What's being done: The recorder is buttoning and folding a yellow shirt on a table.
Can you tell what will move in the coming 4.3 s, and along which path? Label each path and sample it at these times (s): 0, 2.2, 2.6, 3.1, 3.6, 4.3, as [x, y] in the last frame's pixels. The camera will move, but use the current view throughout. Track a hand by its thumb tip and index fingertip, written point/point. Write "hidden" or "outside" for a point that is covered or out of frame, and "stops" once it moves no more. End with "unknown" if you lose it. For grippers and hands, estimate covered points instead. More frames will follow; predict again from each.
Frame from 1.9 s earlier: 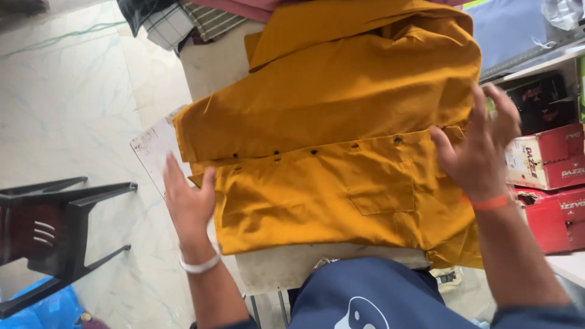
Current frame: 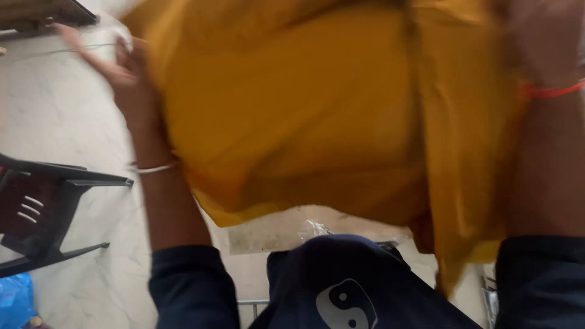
yellow button-up shirt: [320, 114] [354, 167] [356, 161] [327, 137] [340, 133] [347, 136]
left hand: [156, 51]/[84, 38] [223, 213]/[210, 203] [230, 136]/[196, 122] [187, 72]/[180, 72] [232, 124]/[214, 119] [233, 209]/[218, 208]
right hand: [485, 10]/[496, 3] [411, 53]/[435, 12] [374, 96]/[385, 72] [390, 50]/[396, 32] [450, 136]/[468, 125] [461, 230]/[468, 220]

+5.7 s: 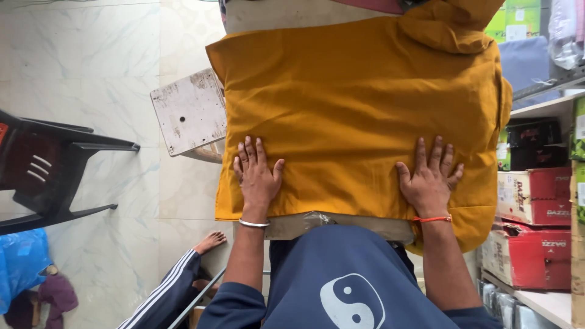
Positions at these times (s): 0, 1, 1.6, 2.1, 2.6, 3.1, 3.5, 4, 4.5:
yellow button-up shirt: [361, 119] [360, 117] [350, 116] [348, 115] [351, 116] [347, 115] [351, 118] [361, 133] [359, 127]
left hand: [282, 160]/[256, 139] [227, 198]/[229, 201] [215, 198]/[215, 198] [214, 198]/[208, 192] [212, 198]/[198, 184] [207, 198]/[205, 186] [204, 199]/[203, 191] [199, 192]/[199, 182] [197, 187]/[199, 181]
right hand: [399, 162]/[423, 138] [454, 219]/[479, 200] [480, 226]/[504, 210] [438, 227]/[460, 220] [407, 246]/[451, 233] [473, 255]/[478, 229] [504, 244]/[491, 223] [522, 238]/[496, 225] [502, 243]/[478, 226]

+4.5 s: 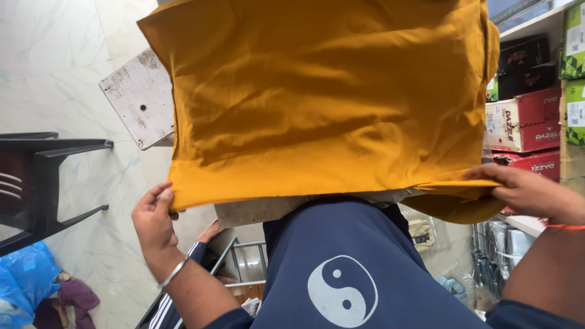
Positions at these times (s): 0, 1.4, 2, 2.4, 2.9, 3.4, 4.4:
yellow button-up shirt: [329, 96] [328, 52] [325, 65] [330, 74] [330, 88] [323, 90] [327, 78]
left hand: [169, 191]/[170, 183] [208, 119]/[179, 107] [263, 130]/[227, 108] [250, 142]/[210, 128] [208, 140]/[180, 130] [191, 165]/[186, 163] [245, 136]/[206, 126]
right hand: [491, 192]/[467, 178] [436, 72]/[454, 40] [358, 124]/[378, 87] [361, 129]/[379, 91] [386, 119]/[382, 107] [386, 117]/[382, 105] [386, 112]/[416, 79]

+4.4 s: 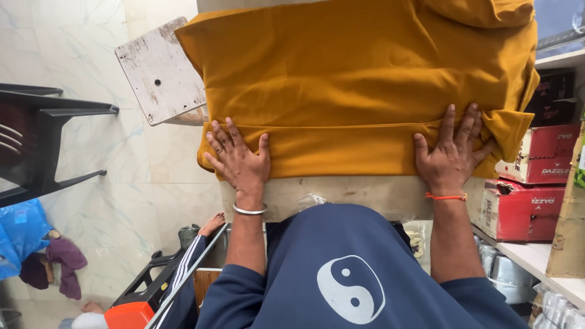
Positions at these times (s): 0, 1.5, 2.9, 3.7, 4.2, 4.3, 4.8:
yellow button-up shirt: [361, 90] [369, 101] stops
left hand: [265, 134]/[226, 118] [271, 150]/[229, 128] stops
right hand: [415, 134]/[452, 105] [416, 150]/[450, 123] stops

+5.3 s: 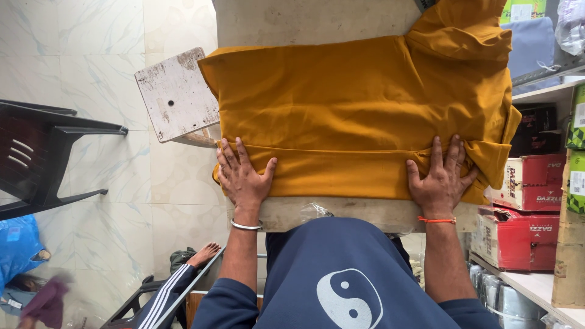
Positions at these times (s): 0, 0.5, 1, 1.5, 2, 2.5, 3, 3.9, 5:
left hand: [275, 160]/[237, 138] [274, 161]/[236, 138] [280, 160]/[249, 142] [280, 159]/[250, 141] [281, 160]/[251, 142] [285, 160]/[249, 140] [286, 160]/[250, 140] [283, 158]/[257, 138] [319, 164]/[297, 134]
right hand: [409, 161]/[437, 138] [408, 161]/[437, 138] [407, 162]/[435, 137] [409, 163]/[437, 139] [409, 162]/[437, 138] [408, 162]/[435, 138] [408, 162]/[436, 138] [408, 161]/[436, 137] [373, 168]/[390, 140]

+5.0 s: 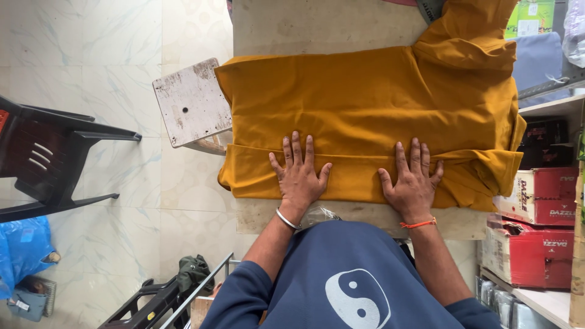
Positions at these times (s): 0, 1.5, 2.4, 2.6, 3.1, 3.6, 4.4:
right hand: [382, 170]/[399, 144] [381, 169]/[398, 144] [381, 169]/[398, 143] [381, 168]/[399, 142] [380, 168]/[398, 142] [409, 173]/[428, 147] [522, 174]/[499, 163]

